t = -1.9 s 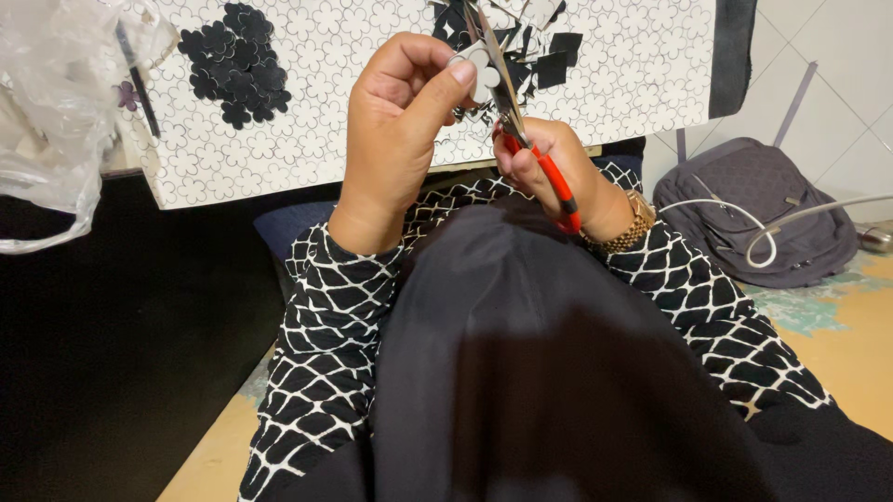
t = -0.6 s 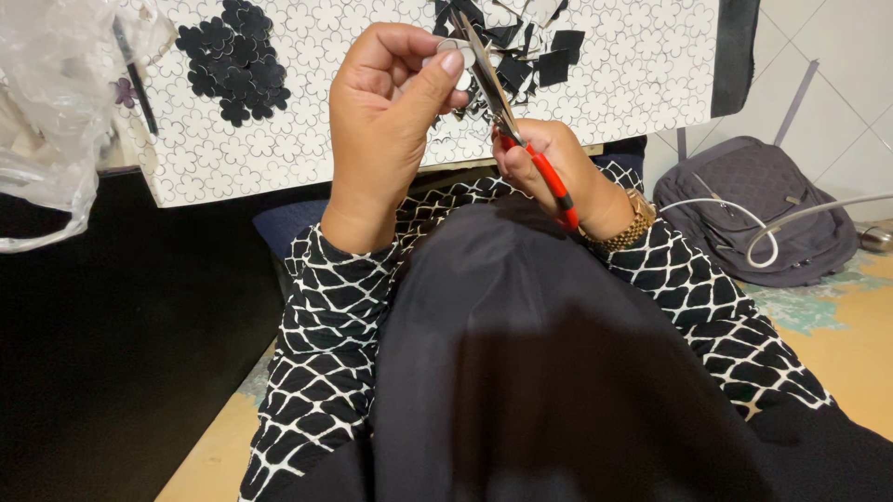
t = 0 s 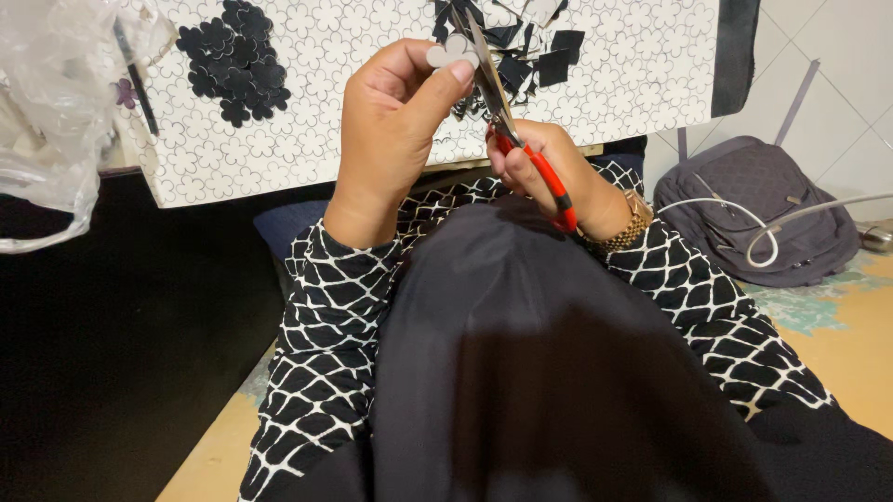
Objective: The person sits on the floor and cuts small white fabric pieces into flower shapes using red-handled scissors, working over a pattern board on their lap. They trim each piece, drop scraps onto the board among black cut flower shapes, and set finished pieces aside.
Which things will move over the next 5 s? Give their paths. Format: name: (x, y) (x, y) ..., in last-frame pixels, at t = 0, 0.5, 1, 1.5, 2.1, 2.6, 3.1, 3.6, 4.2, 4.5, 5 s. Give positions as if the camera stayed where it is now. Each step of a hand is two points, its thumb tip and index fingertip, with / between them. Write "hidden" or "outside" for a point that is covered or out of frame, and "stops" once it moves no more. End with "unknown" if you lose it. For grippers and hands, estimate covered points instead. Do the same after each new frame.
white flower-shaped fabric piece: (453, 57) (449, 52) (450, 57) (451, 51) (458, 59) (483, 77) (499, 81) (493, 82) (503, 77) (501, 73) (501, 67)
left hand: (462, 68)/(464, 64) (453, 63)/(452, 65) (456, 69)/(444, 60) (444, 59)/(434, 50) (452, 69)/(439, 56) (479, 89)/(467, 83) (490, 93)/(477, 84) (482, 83)/(475, 76) (490, 81)/(485, 78) (488, 79)/(483, 73) (490, 75)/(485, 69)
right hand: (513, 155)/(503, 171) (509, 157)/(506, 171) (513, 158)/(506, 172) (512, 163)/(509, 176) (513, 165)/(509, 177) (523, 167)/(487, 165) (537, 156)/(496, 160) (526, 153)/(502, 171) (530, 159)/(479, 138) (529, 158)/(485, 156) (522, 150)/(491, 162)

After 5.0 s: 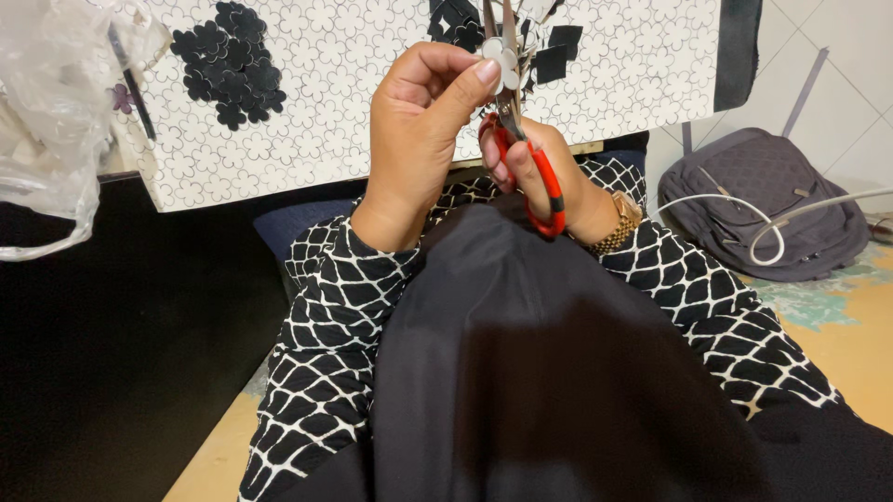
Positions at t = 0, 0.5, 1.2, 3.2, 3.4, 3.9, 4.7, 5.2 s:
red-handled scissors: (512, 120) (509, 117) (508, 119) (504, 122) (503, 122) (503, 125) (523, 97) (590, 53)
white flower-shaped fabric piece: (497, 64) (488, 63) (463, 59) (466, 75) (465, 75) (451, 74) (438, 54) hidden
left hand: (486, 73)/(481, 67) (476, 66)/(468, 64) (448, 56)/(442, 53) (459, 67)/(445, 67) (458, 68)/(443, 65) (452, 64)/(441, 51) (420, 54)/(424, 41) (389, 58)/(384, 57)
right hand: (520, 148)/(489, 161) (518, 147)/(501, 170) (513, 149)/(508, 175) (510, 152)/(503, 169) (509, 153)/(505, 173) (513, 155)/(508, 176) (532, 120)/(522, 152) (606, 41)/(560, 88)

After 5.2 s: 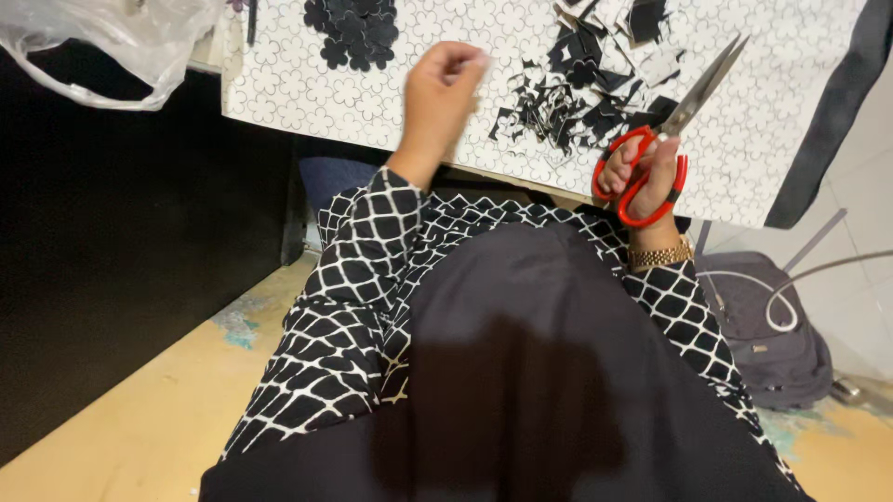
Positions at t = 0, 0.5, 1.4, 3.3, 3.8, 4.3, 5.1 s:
red-handled scissors: (670, 128) (670, 129) (671, 128) hidden (710, 86) (714, 84) (719, 81)
left hand: (487, 60)/(482, 57) (406, 36)/(386, 5) (433, 27)/outside (377, 33)/outside (576, 56)/outside (564, 16)/outside (561, 20)/outside

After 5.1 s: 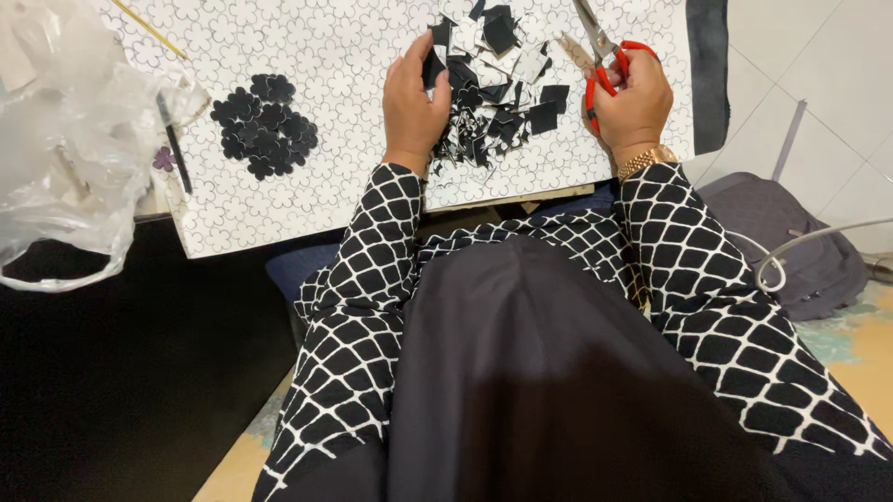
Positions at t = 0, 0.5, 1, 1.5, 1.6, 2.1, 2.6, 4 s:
red-handled scissors: (607, 53) (605, 51) (603, 48) (603, 47) (603, 47) (601, 46) (600, 45) (564, 65)
square fabric piece with flower outline: (433, 67) (432, 67) (432, 67) (432, 68) (432, 68) (431, 68) (427, 65) (482, 83)
left hand: (447, 60)/(431, 11) (453, 50)/(430, 6) (451, 56)/(435, 19) (451, 53)/(439, 19) (451, 53)/(437, 18) (451, 52)/(440, 22) (452, 50)/(428, 9) (480, 102)/(474, 74)
right hand: (580, 61)/(613, 46) (581, 58)/(613, 49) (581, 57)/(612, 49) (579, 51)/(610, 46) (579, 50)/(611, 44) (580, 52)/(610, 44) (580, 53)/(611, 44) (496, 84)/(525, 61)

